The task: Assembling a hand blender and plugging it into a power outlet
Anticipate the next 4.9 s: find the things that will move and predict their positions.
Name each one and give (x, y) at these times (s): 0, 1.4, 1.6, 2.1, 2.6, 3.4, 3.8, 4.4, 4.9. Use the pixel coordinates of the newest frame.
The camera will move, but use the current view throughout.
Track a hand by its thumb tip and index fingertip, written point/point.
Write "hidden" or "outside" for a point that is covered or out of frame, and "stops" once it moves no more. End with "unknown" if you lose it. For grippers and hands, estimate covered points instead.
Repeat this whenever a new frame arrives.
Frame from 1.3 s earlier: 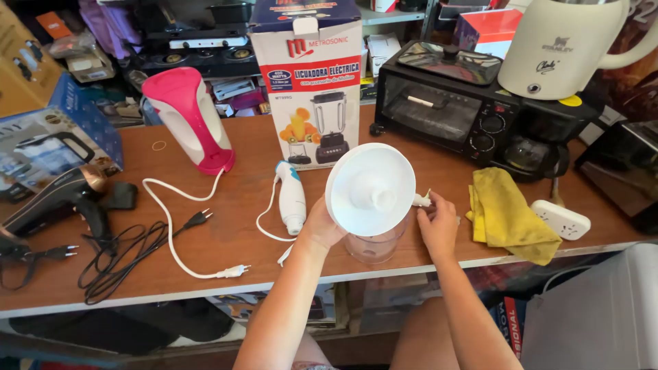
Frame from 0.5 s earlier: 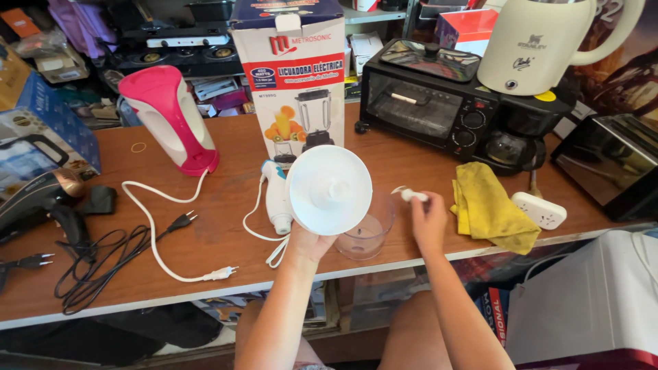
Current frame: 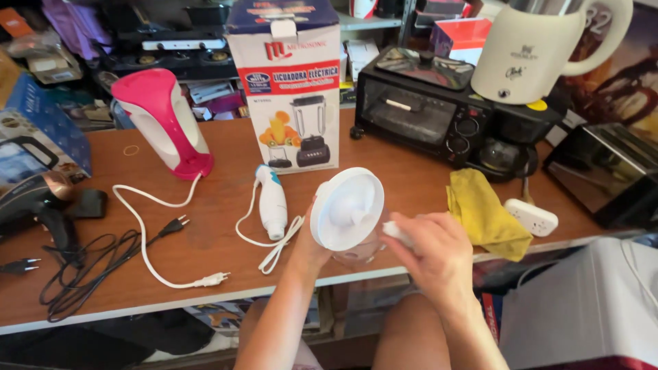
white round chopper lid: (347, 209) (346, 215) (350, 216) (367, 231) (390, 263) (333, 241) (335, 251) (360, 279) (351, 278)
chopper blade with white shaft: (399, 234) (427, 249) (438, 256) (424, 273) (454, 267) (444, 262) (441, 258) (418, 268) (399, 273)
left hand: (320, 193)/(339, 182) (363, 235)/(340, 204) (357, 236)/(350, 209) (371, 249)/(362, 223) (396, 282)/(389, 252) (321, 256)/(328, 227) (324, 269)/(338, 248) (348, 287)/(345, 258) (338, 281)/(336, 261)
right hand: (385, 235)/(396, 217) (427, 245)/(423, 233) (447, 245)/(441, 226) (436, 258)/(429, 243) (473, 256)/(465, 232) (460, 256)/(459, 242) (457, 253)/(444, 230) (433, 270)/(435, 256) (405, 278)/(413, 263)

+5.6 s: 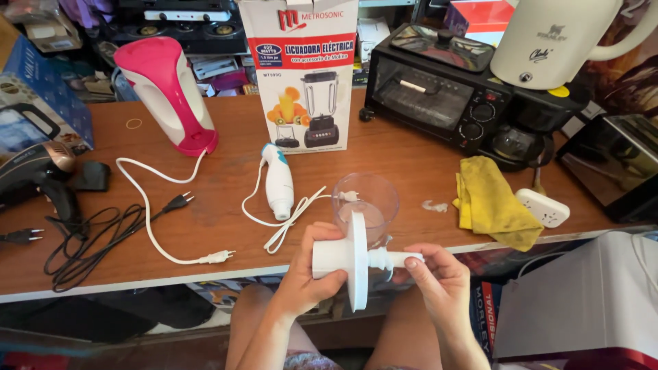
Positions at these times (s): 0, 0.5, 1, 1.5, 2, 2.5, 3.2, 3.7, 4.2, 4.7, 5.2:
white round chopper lid: (355, 259) (340, 264) (348, 271) (349, 265) (349, 267) (338, 265) (348, 271) (344, 273) (333, 263) (344, 265) (344, 264)
chopper blade with white shaft: (401, 259) (437, 255) (407, 276) (395, 266) (397, 267) (389, 276) (391, 285) (386, 285) (375, 269) (380, 275) (381, 275)
left hand: (344, 273)/(337, 238) (328, 257)/(325, 232) (338, 255)/(344, 231) (338, 270)/(335, 242) (335, 273)/(333, 246) (316, 253)/(330, 240) (318, 256)/(334, 250) (327, 282)/(328, 252) (315, 263)/(319, 244) (320, 265)/(334, 244) (323, 254)/(337, 239)
right hand: (409, 260)/(407, 252) (438, 266)/(437, 235) (391, 289)/(431, 257) (395, 277)/(408, 249) (397, 279)/(412, 247) (390, 290)/(406, 264) (392, 294)/(400, 265) (385, 296)/(398, 267) (382, 286)/(392, 249) (371, 290)/(391, 255) (372, 289)/(388, 258)

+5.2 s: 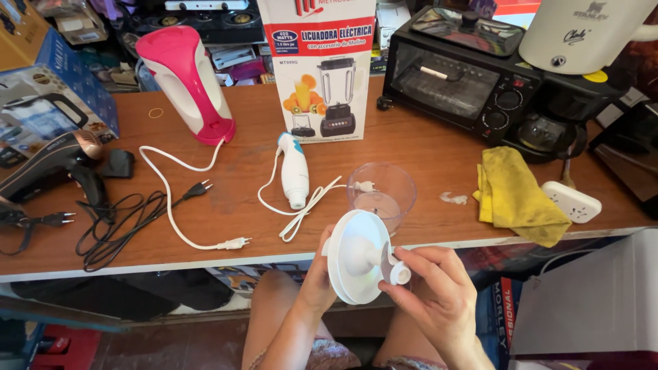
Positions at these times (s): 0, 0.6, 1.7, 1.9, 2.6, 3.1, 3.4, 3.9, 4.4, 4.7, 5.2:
white round chopper lid: (357, 257) (358, 260) (331, 238) (330, 241) (392, 188) (388, 192) (390, 190) (392, 187) (398, 197) (389, 192) (385, 191)
chopper blade with white shaft: (394, 269) (446, 249) (433, 252) (436, 252) (488, 264) (485, 264) (484, 264) (482, 258) (430, 250) (425, 250) (423, 246)
left hand: (336, 246)/(350, 231) (354, 274)/(337, 237) (331, 261)/(324, 226) (336, 258)/(316, 225) (398, 200)/(386, 156) (392, 201)/(383, 160) (395, 201)/(385, 159) (387, 184)/(378, 157) (388, 175)/(393, 174) (374, 166)/(386, 171) (368, 163)/(380, 180)
right hand: (383, 283)/(401, 253) (445, 264)/(455, 245) (427, 266)/(441, 247) (430, 266)/(444, 247) (484, 275)/(495, 259) (481, 275)/(492, 259) (478, 273)/(490, 259) (473, 271)/(492, 253) (420, 272)/(447, 264) (414, 270)/(442, 266) (412, 266)/(442, 261)

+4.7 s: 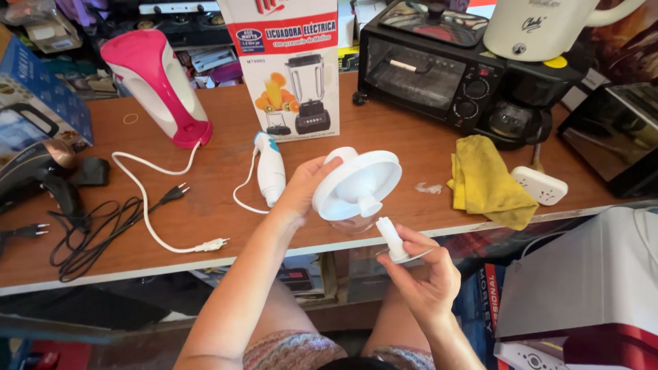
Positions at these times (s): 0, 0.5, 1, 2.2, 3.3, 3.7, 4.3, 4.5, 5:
white round chopper lid: (357, 185) (353, 184) (361, 195) (362, 202) (335, 203) (233, 216) (264, 237) (260, 236) (250, 244)
chopper blade with white shaft: (392, 239) (388, 236) (385, 237) (384, 241) (432, 189) (413, 185) (408, 182) (394, 189) (394, 189)
left hand: (340, 159)/(353, 164) (334, 157)/(347, 173) (346, 170)/(356, 179) (365, 188)/(360, 169) (305, 187)/(310, 178) (255, 198)/(261, 185) (253, 228)/(234, 206) (273, 240)/(237, 207) (273, 256)/(246, 222)
right hand: (382, 261)/(408, 255) (378, 257)/(406, 250) (375, 255)/(400, 243) (375, 258)/(391, 241) (425, 199)/(443, 186) (413, 192)/(415, 179) (408, 191)/(410, 167) (413, 191)/(418, 171) (362, 212)/(364, 195)

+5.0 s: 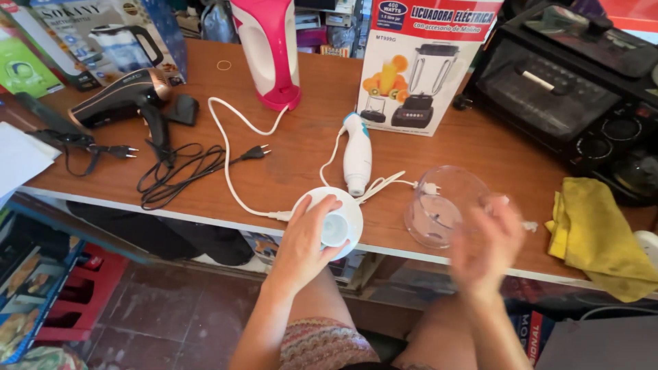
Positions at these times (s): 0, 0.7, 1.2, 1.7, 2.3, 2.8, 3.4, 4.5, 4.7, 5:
white round chopper lid: (330, 223) (293, 263) (320, 264) (335, 255) (341, 275) (348, 282) (330, 247) (348, 170) (350, 171) (353, 186)
chopper blade with white shaft: (485, 208) (485, 208) (485, 208) (485, 208) (485, 208) (485, 208) (485, 208) (477, 206) (492, 204) (434, 269)
white and blue hand blender motor: (357, 154) (346, 154) (342, 127) (343, 155) (336, 168) (333, 176) (298, 154) (318, 122) (319, 118) (328, 130)
left hand: (346, 241)/(335, 200) (302, 275)/(273, 223) (334, 273)/(289, 199) (353, 251)/(315, 187) (358, 252)/(323, 197) (354, 241)/(317, 191) (310, 195)/(331, 193) (319, 142)/(356, 154) (303, 166)/(333, 176) (334, 163)/(366, 178)
right hand: (462, 226)/(470, 208) (333, 159)/(366, 147) (330, 153)/(361, 114) (323, 211)/(374, 138) (307, 228)/(366, 147) (317, 254)/(363, 161) (534, 215)/(549, 205) (468, 214)/(473, 204) (484, 216)/(494, 208) (434, 280)/(441, 264)

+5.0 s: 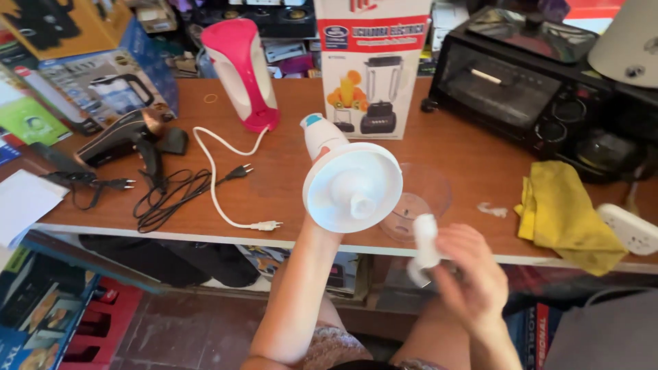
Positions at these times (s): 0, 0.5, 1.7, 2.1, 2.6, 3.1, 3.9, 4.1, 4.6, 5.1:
white round chopper lid: (353, 187) (358, 202) (360, 210) stops
chopper blade with white shaft: (425, 245) (385, 264) (374, 262) (375, 261) (371, 257) (373, 255) (377, 259) (382, 259) (391, 253) (398, 250)
white and blue hand blender motor: (323, 138) (327, 137) (327, 142) (327, 142) (326, 146) (323, 148) (320, 148) (314, 147) (306, 149) (291, 146)
left hand: (332, 167)/(364, 179) (335, 160)/(368, 174) (333, 164)/(365, 177) (335, 167)/(363, 177) (335, 168)/(361, 180) (336, 169)/(360, 179) (332, 168)/(362, 177) (331, 168)/(358, 177) (330, 171)/(339, 169) (332, 174)/(328, 165)
right hand: (432, 261)/(437, 245) (401, 273)/(394, 271) (403, 279)/(383, 265) (393, 280)/(384, 262) (395, 295)/(375, 269) (402, 286)/(377, 264) (397, 272)/(382, 253) (401, 270)/(388, 252) (409, 260)/(399, 245) (411, 257)/(403, 243)

